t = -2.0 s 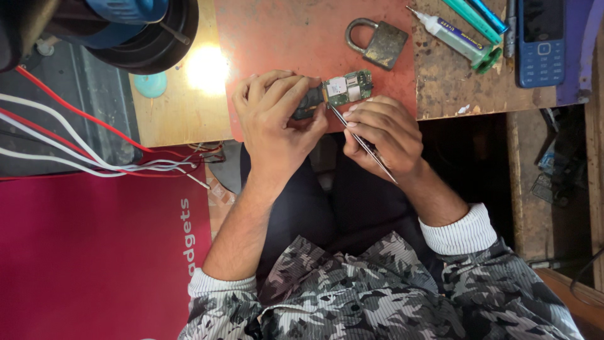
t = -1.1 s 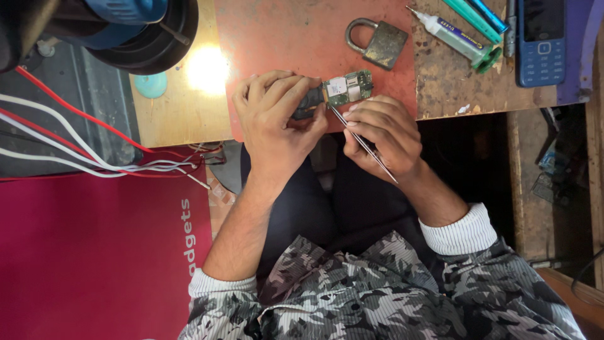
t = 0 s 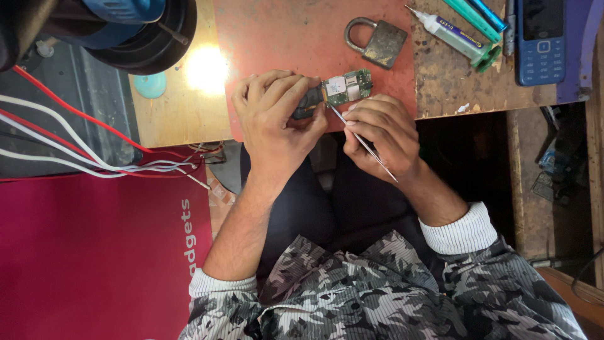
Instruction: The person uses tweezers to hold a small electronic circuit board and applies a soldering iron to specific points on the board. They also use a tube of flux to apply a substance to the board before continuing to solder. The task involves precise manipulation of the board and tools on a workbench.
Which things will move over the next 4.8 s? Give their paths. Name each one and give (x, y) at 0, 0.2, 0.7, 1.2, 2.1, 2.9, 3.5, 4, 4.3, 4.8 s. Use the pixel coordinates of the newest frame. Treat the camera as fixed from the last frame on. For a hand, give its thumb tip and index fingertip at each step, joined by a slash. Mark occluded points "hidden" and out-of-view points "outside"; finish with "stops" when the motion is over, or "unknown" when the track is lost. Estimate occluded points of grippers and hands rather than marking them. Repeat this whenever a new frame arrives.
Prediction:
small green circuit board with black speaker end: (335, 90) (336, 90) (333, 91) (348, 105) (357, 116) (354, 114) (359, 118) (353, 115) (353, 115) (361, 118)
metal tweezers: (364, 143) (363, 143) (373, 135) (392, 136) (384, 132) (385, 132) (383, 132) (395, 131) (388, 134) (387, 130)
left hand: (319, 107)/(311, 83) (319, 107)/(312, 83) (316, 108)/(311, 75) (336, 121)/(332, 89) (353, 135)/(349, 109) (348, 130)/(345, 104) (354, 137)/(355, 113) (347, 131)/(344, 106) (348, 131)/(345, 106) (353, 139)/(355, 117)
right hand: (344, 125)/(352, 123) (345, 127)/(350, 121) (352, 127)/(366, 113) (363, 127)/(367, 116) (360, 125)/(372, 122) (360, 129)/(372, 120) (360, 126)/(373, 121) (369, 127)/(373, 111) (360, 129)/(371, 118) (366, 123)/(377, 113)

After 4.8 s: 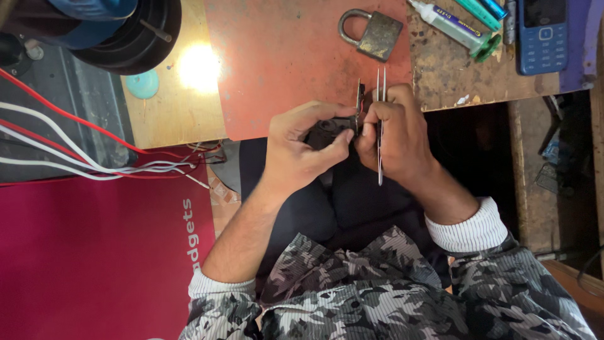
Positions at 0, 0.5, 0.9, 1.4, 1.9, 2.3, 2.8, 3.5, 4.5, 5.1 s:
small green circuit board with black speaker end: (355, 115) (350, 113) (321, 93) (321, 99) (329, 94) (330, 89) (328, 90) stops
metal tweezers: (380, 127) (436, 96) (440, 83) (420, 75) (426, 61) stops
flux syringe with green plunger: (456, 29) (456, 29) (456, 29) (456, 29) (463, 19) (465, 16) (441, 58) (368, 112) (362, 108) (362, 108)
left hand: (348, 137)/(349, 114) (348, 128)/(346, 104) (303, 96)/(302, 81) (304, 118)/(297, 101) (316, 112)/(308, 94) (319, 106)/(313, 89) (319, 108)/(314, 86) (306, 118)/(311, 87) (306, 114)/(300, 72) (306, 114)/(299, 71)
right hand: (361, 120)/(371, 109) (420, 71)/(426, 67) (429, 70)/(431, 60) (443, 63)/(444, 49) (431, 63)/(430, 43) (484, 50)/(489, 27) (451, 77)/(462, 67) (392, 114)/(403, 110) (381, 116)/(393, 112) (386, 113)/(397, 110)

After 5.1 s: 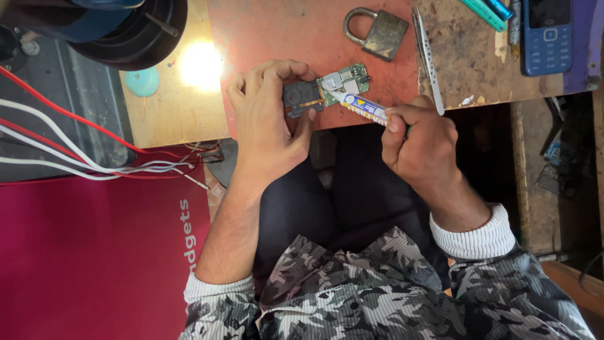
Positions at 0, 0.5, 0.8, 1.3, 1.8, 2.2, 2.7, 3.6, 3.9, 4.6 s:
flux syringe with green plunger: (365, 108) (367, 110) (367, 113) (369, 117) (364, 108) (364, 112) (374, 117) (442, 25) stops
left hand: (309, 114)/(302, 70) (309, 114)/(302, 71) (309, 112)/(302, 71) (309, 112)/(302, 72) (308, 112)/(301, 71) (310, 113)/(301, 71) (311, 112)/(301, 73) (319, 106)/(312, 78) (319, 105)/(315, 81) (312, 113)/(304, 73)
right hand: (388, 113)/(399, 110) (390, 114)/(399, 113) (389, 116)/(400, 115) (391, 119)/(403, 121) (385, 117)/(395, 113) (384, 118)/(396, 116) (399, 120)/(410, 122) outside (598, 15)/outside (458, 76)/(468, 71)

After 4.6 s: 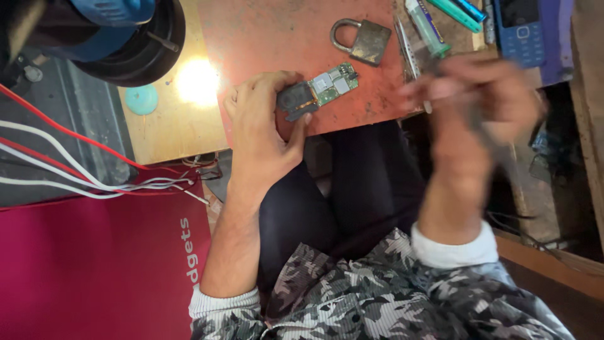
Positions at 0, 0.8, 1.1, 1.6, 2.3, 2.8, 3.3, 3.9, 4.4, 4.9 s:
black soldering iron: (479, 127) (387, 155) (383, 157) (381, 159) (378, 161) (375, 163) (374, 162) (381, 166) stops
left hand: (304, 120)/(293, 82) (303, 116)/(290, 84) (302, 117)/(290, 89) (298, 117)/(291, 105) (299, 115)/(296, 105) stops
right hand: (440, 76)/(449, 71) (343, 120)/(351, 112) (340, 122)/(346, 113) (338, 122)/(346, 114) (336, 123)/(342, 115) (333, 126)/(340, 117) (336, 125)/(340, 116) (342, 130)/(346, 121) stops

